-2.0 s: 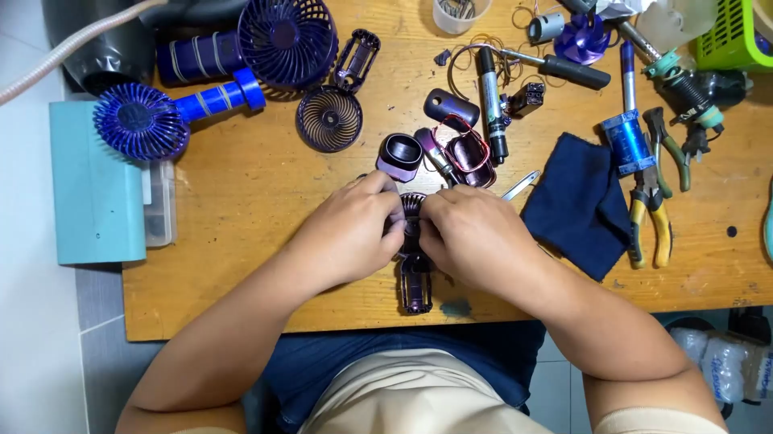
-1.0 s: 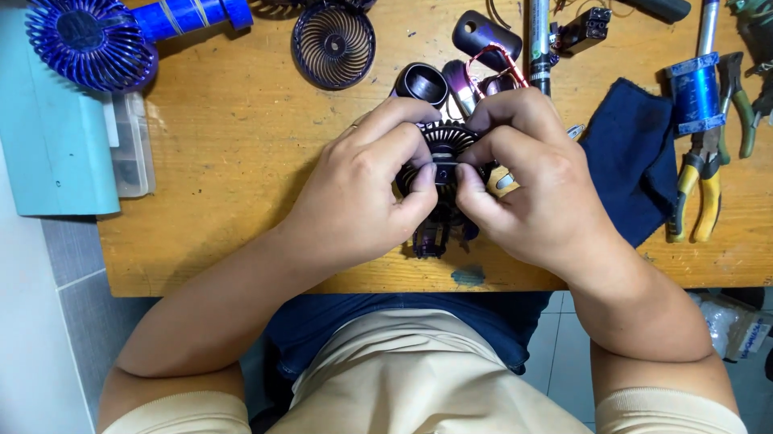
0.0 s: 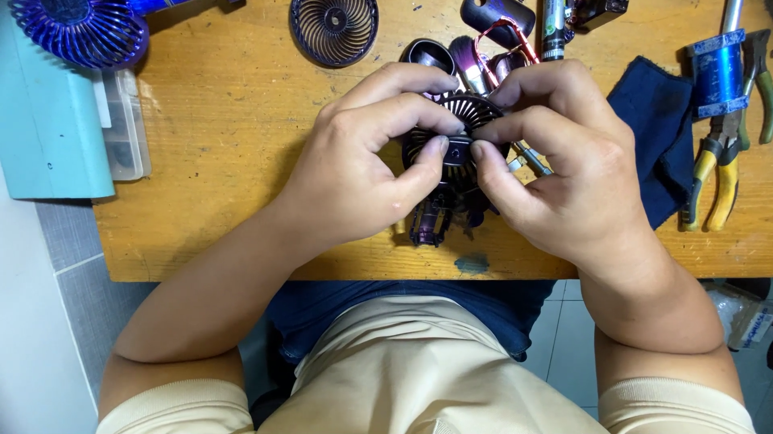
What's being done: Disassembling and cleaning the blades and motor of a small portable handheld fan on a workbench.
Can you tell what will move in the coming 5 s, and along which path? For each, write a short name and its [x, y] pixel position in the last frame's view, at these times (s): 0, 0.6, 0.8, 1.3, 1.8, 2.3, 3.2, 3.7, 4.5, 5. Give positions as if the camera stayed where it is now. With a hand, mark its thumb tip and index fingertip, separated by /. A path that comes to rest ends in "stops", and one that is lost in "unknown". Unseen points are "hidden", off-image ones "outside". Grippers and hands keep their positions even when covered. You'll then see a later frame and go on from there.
dark purple fan housing with handle frame: [452, 159] [453, 159] [456, 156] [476, 154] [446, 151] [455, 146] [459, 150] [460, 152] [468, 138] [486, 145]
left hand: [442, 143]/[457, 134] [450, 135]/[465, 83] [449, 132]/[464, 78] [437, 116]/[462, 58] [419, 97]/[468, 48] [434, 128]/[455, 59] [431, 100]/[450, 51] [439, 129]/[458, 63] [422, 126]/[440, 41] [436, 137]/[454, 46]
right hand: [479, 136]/[487, 137] [490, 133]/[475, 125] [467, 154]/[478, 121] [480, 168]/[496, 121] [483, 153]/[496, 100] [469, 143]/[489, 105] [462, 135]/[480, 92] [453, 143]/[472, 100] [466, 145]/[484, 84] [484, 119]/[521, 61]

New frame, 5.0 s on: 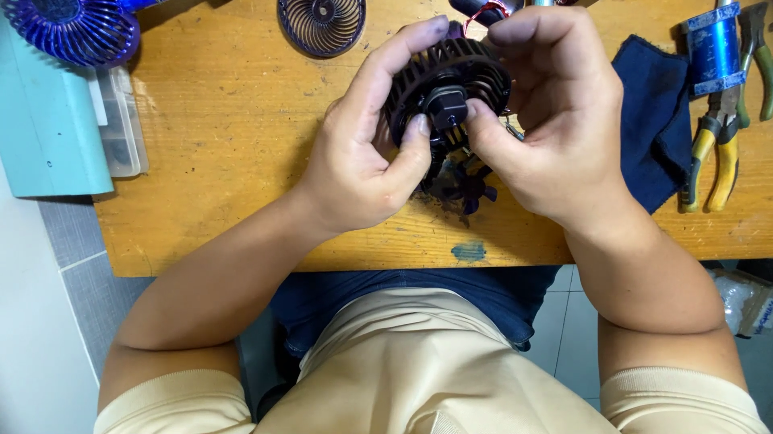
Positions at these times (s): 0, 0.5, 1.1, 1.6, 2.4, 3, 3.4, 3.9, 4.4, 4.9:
dark purple fan housing with handle frame: [447, 106] [445, 108] [447, 108] [448, 108] [439, 113] [435, 115] [433, 118] [433, 122] [439, 122] [430, 132]
left hand: [422, 119]/[434, 25] [415, 122]/[430, 32] [418, 122]/[432, 40] [420, 125]/[431, 44] [411, 126]/[448, 74] [408, 120]/[437, 70] [409, 107]/[435, 59] [423, 100]/[440, 59] [418, 95]/[436, 29] [340, 24]/[364, 64]
right hand: [469, 98]/[504, 38] [465, 104]/[491, 43] [468, 103]/[492, 47] [472, 104]/[495, 50] [482, 108]/[492, 73] [472, 111]/[486, 73] [462, 103]/[485, 68] [459, 106]/[506, 55] [440, 130]/[447, 79] [433, 128]/[437, 89]

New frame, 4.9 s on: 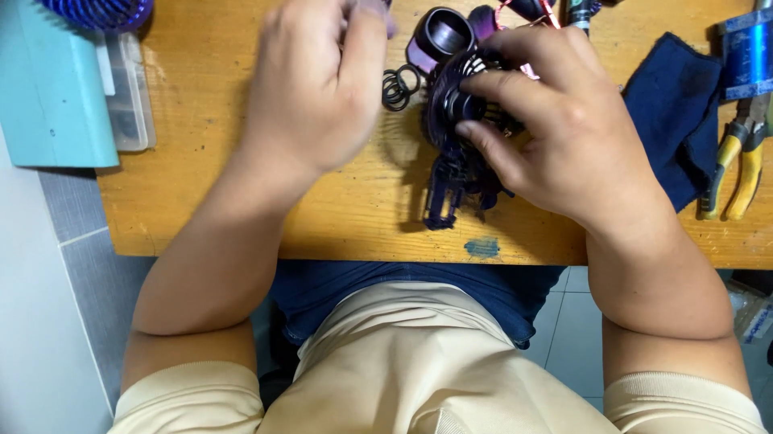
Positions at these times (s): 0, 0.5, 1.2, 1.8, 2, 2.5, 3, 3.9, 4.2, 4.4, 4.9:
dark purple fan housing with handle frame: [459, 123] [436, 162] [440, 157] [440, 157] [443, 152] [476, 91] [464, 91] [475, 93] [467, 94] [469, 104] [470, 106]
black rubber O-ring: [408, 78] [408, 80] [432, 69] [465, 138] [456, 145] [501, 86] [480, 96] [477, 79] [467, 83] [475, 95] hidden
left hand: [376, 1]/[395, 46] [392, 95]/[411, 60] [415, 72]/[419, 63] [418, 127]/[350, 157] [418, 146]/[372, 161] [447, 64]/[418, 71] [470, 108]/outside [459, 117]/[498, 23] [455, 120]/[496, 19] [460, 133]/[504, 33] [454, 138]/[504, 39]
right hand: [460, 118]/[468, 78] [435, 161]/[435, 124] [434, 152]/[452, 89] [477, 135]/[481, 127] [469, 141]/[471, 140] [511, 87]/[522, 90] [491, 88]/[502, 92] [509, 80]/[512, 81] [496, 80]/[492, 72] [502, 92]/[503, 87] [496, 93]/[493, 89]

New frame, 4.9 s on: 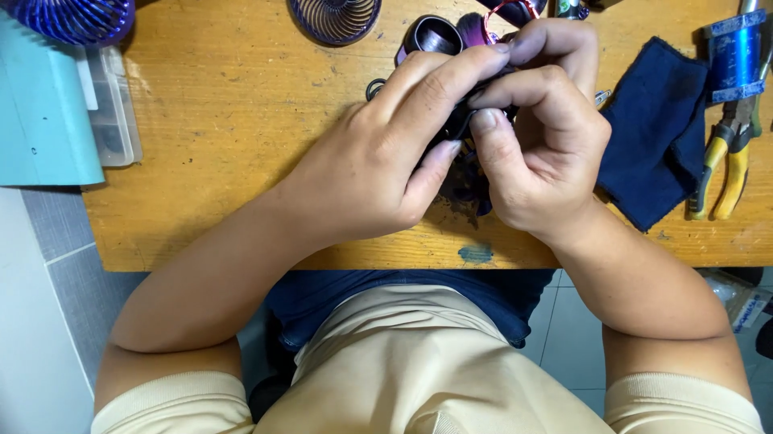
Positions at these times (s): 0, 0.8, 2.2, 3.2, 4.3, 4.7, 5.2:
dark purple fan housing with handle frame: [459, 121] [461, 124] [459, 104] [456, 105] [421, 156] [430, 158] [430, 158]
black rubber O-ring: hidden hidden hidden hidden [388, 102] [390, 101] [434, 87]
left hand: [444, 150]/[491, 53] [449, 143]/[497, 51] [445, 134]/[475, 18] [438, 114]/[471, 18] [379, 102]/[380, 97] [377, 99]/[372, 98] [416, 91]/[409, 88]
right hand: [484, 107]/[482, 102] [487, 92]/[482, 91] [460, 97]/[471, 66] [454, 109]/[476, 74] [421, 163]/[419, 117] [421, 149]/[435, 92] [447, 113]/[455, 64]

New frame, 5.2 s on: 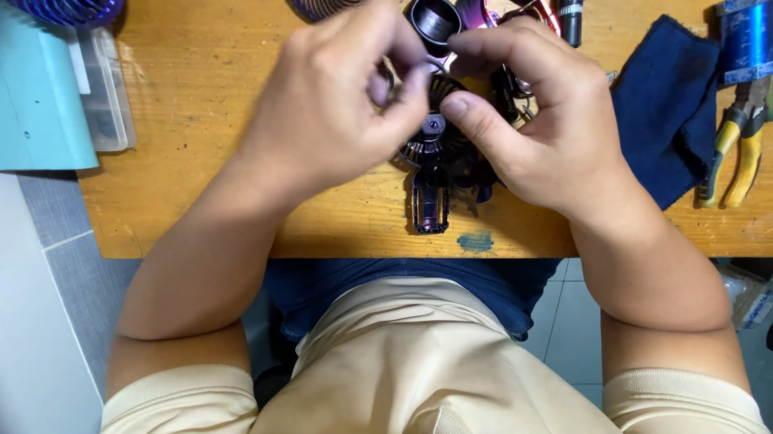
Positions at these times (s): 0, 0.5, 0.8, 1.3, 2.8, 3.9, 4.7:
dark purple fan housing with handle frame: [432, 145] [432, 145] [432, 145] [429, 140] [449, 76] [436, 108] [423, 135]
black rubber O-ring: [435, 68] [450, 96] [438, 115] [446, 120] [460, 80] [451, 101] hidden
left hand: [415, 71]/[408, 68] [447, 110]/[430, 95] [424, 117]/[420, 128] [420, 132]/[362, 153] [462, 112]/outside [448, 134]/[482, 27] [437, 150]/[481, 66]
right hand: [447, 95]/[456, 43] [463, 94]/[465, 91] [450, 109]/[463, 106] [458, 121]/[469, 113] [479, 79]/[486, 62] [469, 85]/[480, 87] [448, 120]/[451, 110]

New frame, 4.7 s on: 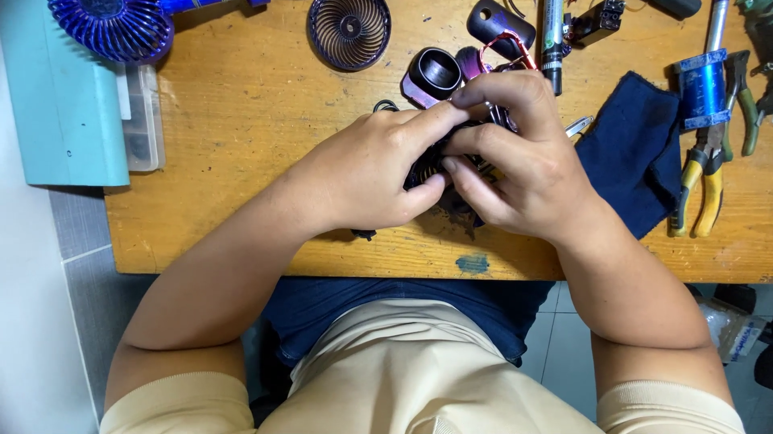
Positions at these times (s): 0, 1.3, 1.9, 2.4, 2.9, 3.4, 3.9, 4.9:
dark purple fan housing with handle frame: [428, 166] [431, 157] [437, 143] [450, 124] [454, 125] [463, 130] [462, 118] [465, 123]
left hand: [439, 180]/[476, 110] [439, 172]/[482, 103] [454, 167]/[479, 80] [443, 129]/[464, 42] [439, 155]/[470, 63] [454, 153]/[476, 70] [448, 136]/[457, 35] [442, 145]/[458, 62]
right hand: [449, 154]/[452, 146] [463, 135]/[463, 136] [475, 127]/[473, 127] [457, 136]/[478, 100] [466, 117]/[478, 93] [459, 129]/[484, 99] [469, 116]/[484, 86] [477, 139]/[531, 72]

